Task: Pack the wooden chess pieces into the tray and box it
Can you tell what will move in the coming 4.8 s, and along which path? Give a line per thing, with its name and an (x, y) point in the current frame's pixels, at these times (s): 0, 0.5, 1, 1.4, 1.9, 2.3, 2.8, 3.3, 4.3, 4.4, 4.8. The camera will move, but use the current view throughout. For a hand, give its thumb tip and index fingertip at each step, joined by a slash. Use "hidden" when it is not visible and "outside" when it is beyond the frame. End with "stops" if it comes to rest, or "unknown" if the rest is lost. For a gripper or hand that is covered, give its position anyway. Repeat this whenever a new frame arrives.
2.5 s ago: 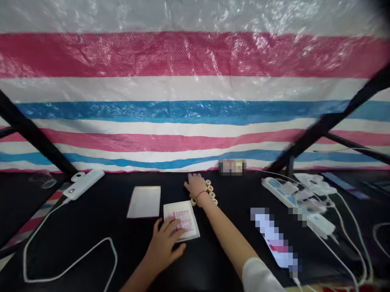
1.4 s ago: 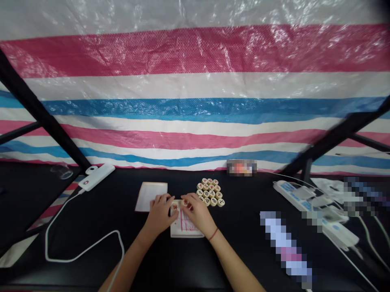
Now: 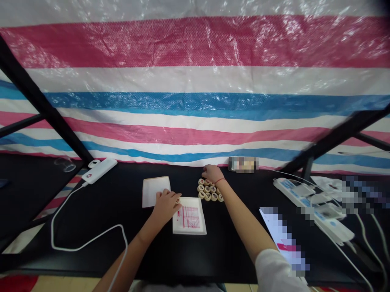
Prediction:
round wooden chess piece: (205, 175) (183, 192) (194, 200) (184, 203) hidden hidden hidden hidden hidden hidden hidden
round wooden chess piece: (212, 178) (212, 178) (212, 178) (212, 178) (212, 175) (211, 173) (209, 172) (191, 199) stops
left hand: (179, 203)/(182, 195) (180, 197)/(184, 188) (184, 206)/(185, 206) (182, 205)/(184, 198) (185, 205)/(188, 199) (184, 205)/(188, 200) (189, 206)/(190, 193) (190, 204)/(193, 200) (188, 207)/(189, 203) (188, 207)/(189, 201) (186, 204)/(191, 200)
right hand: (204, 174)/(203, 171) (181, 193)/(180, 188) (192, 202)/(191, 197) (187, 207)/(182, 204) (211, 176)/(211, 172) (209, 178)/(209, 174) (206, 173)/(207, 169) (192, 197)/(192, 194) (194, 205)/(190, 204) stops

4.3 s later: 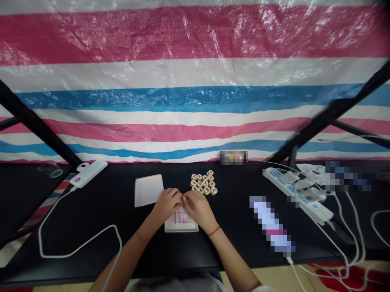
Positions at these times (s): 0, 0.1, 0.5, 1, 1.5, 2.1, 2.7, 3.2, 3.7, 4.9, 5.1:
round wooden chess piece: (210, 173) (210, 173) (210, 173) (210, 173) (208, 169) (190, 190) (201, 192) (188, 201) (189, 200) stops
left hand: (181, 202)/(182, 199) (181, 203)/(182, 197) (180, 200)/(185, 196) (183, 204)/(187, 192) (184, 202)/(188, 201) (187, 193)/(191, 188) (188, 206)/(190, 207) (185, 203)/(189, 195) (185, 203)/(189, 195) (190, 204)/(193, 197) (187, 199)/(187, 185)
right hand: (187, 201)/(183, 200) (186, 200)/(182, 199) (186, 201)/(183, 200) (200, 182)/(199, 181) (207, 172)/(207, 170) (186, 190)/(188, 187) (200, 191)/(200, 190) (188, 204)/(184, 202) (192, 203)/(187, 202) (192, 177)/(191, 174) (187, 174)/(188, 172)

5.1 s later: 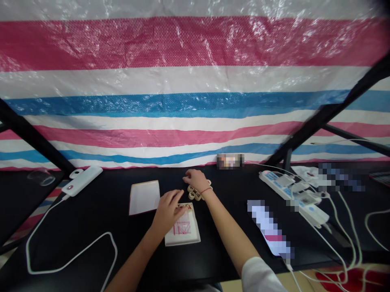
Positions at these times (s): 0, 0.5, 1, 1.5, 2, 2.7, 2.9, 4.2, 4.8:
round wooden chess piece: (186, 178) (175, 200) (183, 205) (178, 210) (170, 218) (171, 214) hidden hidden hidden
round wooden chess piece: (197, 182) (197, 182) (197, 182) (197, 182) (197, 182) (197, 182) (197, 182) (187, 200) (180, 214)
left hand: (184, 205)/(184, 191) (168, 213)/(172, 206) (172, 225)/(174, 225) (167, 220)/(171, 212) (161, 213)/(167, 206) (166, 212)/(169, 204) (171, 216)/(173, 202) (175, 219)/(178, 219) (175, 219)/(178, 209)
right hand: (184, 179)/(185, 177) (173, 199)/(174, 197) (180, 204)/(182, 202) (180, 216)/(175, 211) (173, 223)/(169, 223) (177, 214)/(175, 210) (195, 183)/(194, 179) (186, 199)/(187, 196) (179, 219)/(178, 213)

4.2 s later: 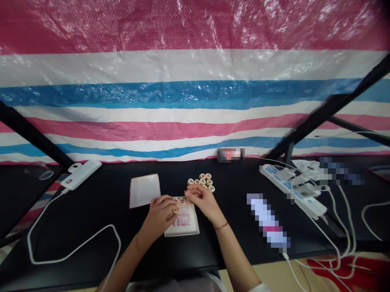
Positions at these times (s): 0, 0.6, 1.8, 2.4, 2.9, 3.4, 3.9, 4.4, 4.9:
round wooden chess piece: (187, 193) (180, 207) (179, 206) hidden hidden hidden hidden hidden hidden
round wooden chess piece: (202, 176) (202, 176) (202, 176) (201, 175) (191, 180) (190, 190) (194, 204) (184, 207) (184, 207)
left hand: (175, 211)/(178, 212) (175, 211)/(178, 201) (178, 211)/(182, 195) (178, 210)/(186, 202) (183, 203)/(182, 185) (178, 199)/(180, 197) (184, 213)/(187, 208) (180, 215)/(187, 196) (183, 214)/(187, 196)
right hand: (186, 193)/(187, 189) (179, 211)/(178, 206) (186, 203)/(184, 200) (200, 176)/(200, 174) (186, 180)/(186, 177) (188, 190)/(188, 187) (192, 208)/(191, 204) (186, 213)/(184, 212) (205, 173)/(207, 170)

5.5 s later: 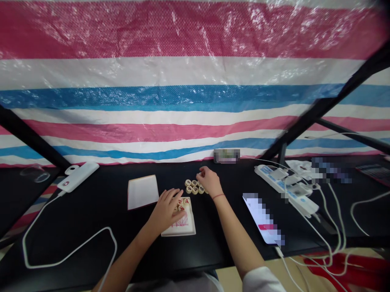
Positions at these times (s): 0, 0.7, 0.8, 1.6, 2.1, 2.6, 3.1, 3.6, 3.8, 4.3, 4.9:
round wooden chess piece: (201, 174) (201, 189) (202, 192) (192, 209) (187, 211) (187, 207) (186, 206) stops
round wooden chess piece: (188, 182) (188, 182) (188, 182) (188, 182) (188, 182) (188, 182) (187, 181) (183, 180) (169, 195) (180, 193) (183, 200)
left hand: (183, 210)/(184, 192) (181, 203)/(183, 202) (189, 212)/(189, 211) (188, 213)/(190, 201) (185, 213)/(189, 199) (183, 213)/(189, 199) (187, 212)/(189, 197) (168, 200)/(169, 187) (164, 202)/(166, 190) (158, 212)/(158, 210) (166, 223)/(169, 225)
right hand: (199, 176)/(198, 172) (199, 189)/(200, 187) (201, 192)/(201, 189) (192, 213)/(188, 209) (189, 217)/(185, 216) (191, 213)/(188, 211) (186, 180)/(188, 177) (182, 180)/(182, 180) (167, 194)/(167, 191) (178, 192)/(178, 190) (180, 202)/(182, 197)

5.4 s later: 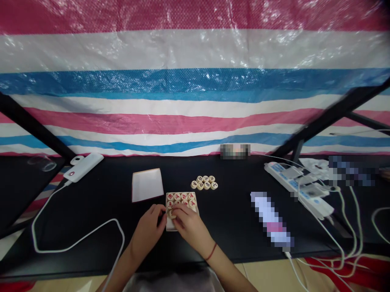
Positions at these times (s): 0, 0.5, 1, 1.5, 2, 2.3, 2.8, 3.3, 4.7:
round wooden chess piece: (200, 179) (200, 179) (200, 178) (199, 176) (199, 176) (198, 174) (175, 195) (187, 190) (177, 210)
left hand: (165, 214)/(168, 214) (164, 217)/(165, 216) (165, 218)/(166, 215) (166, 217)/(166, 213) (164, 209)/(163, 202) (163, 209)/(163, 202) (171, 204)/(172, 191) (170, 210)/(175, 207) (171, 214)/(174, 209)
right hand: (176, 219)/(170, 219) (173, 216)/(167, 215) (201, 178)/(196, 176) (197, 181)/(195, 176) (199, 179)/(196, 175) (198, 176)/(195, 173) (174, 196)/(173, 193) (183, 192)/(183, 190) (180, 216)/(179, 215)

